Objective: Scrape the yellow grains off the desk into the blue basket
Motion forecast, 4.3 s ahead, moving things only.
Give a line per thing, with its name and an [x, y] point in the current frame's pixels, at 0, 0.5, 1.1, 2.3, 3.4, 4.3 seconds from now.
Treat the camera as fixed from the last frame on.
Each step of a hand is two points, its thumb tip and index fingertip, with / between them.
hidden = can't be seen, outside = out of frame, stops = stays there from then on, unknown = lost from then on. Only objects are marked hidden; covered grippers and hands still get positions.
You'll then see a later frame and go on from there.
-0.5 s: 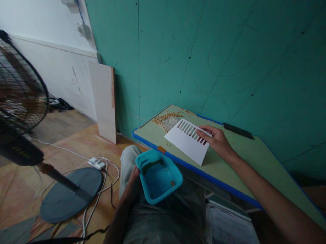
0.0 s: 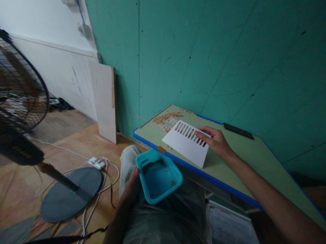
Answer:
white slotted scraper: [187, 142] [185, 145] [185, 145] [196, 137] [193, 138] [190, 139]
right hand: [194, 133]/[193, 132] [192, 135]/[191, 134] [193, 136]/[190, 133] [202, 127]/[201, 126] [200, 128]/[199, 128] [198, 130]/[196, 129]

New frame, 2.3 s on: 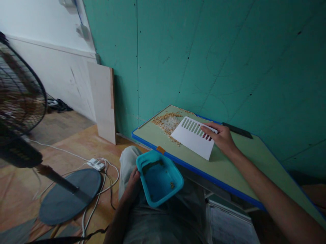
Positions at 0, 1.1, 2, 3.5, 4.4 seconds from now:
white slotted scraper: [195, 137] [192, 138] [189, 140] [185, 143] [184, 145]
right hand: [201, 127]/[200, 126] [199, 128]/[198, 128] [196, 130]/[195, 130] [193, 133]/[191, 132] [190, 140]/[190, 140]

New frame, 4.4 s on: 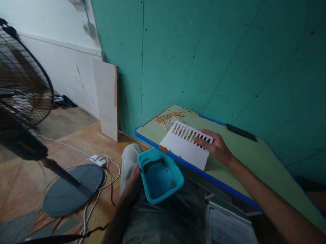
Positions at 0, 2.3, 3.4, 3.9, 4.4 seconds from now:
white slotted scraper: [187, 144] [191, 135] [187, 138] [186, 138] [185, 140]
right hand: [193, 139]/[193, 140] [189, 143]/[189, 140] [187, 146]/[184, 143] stops

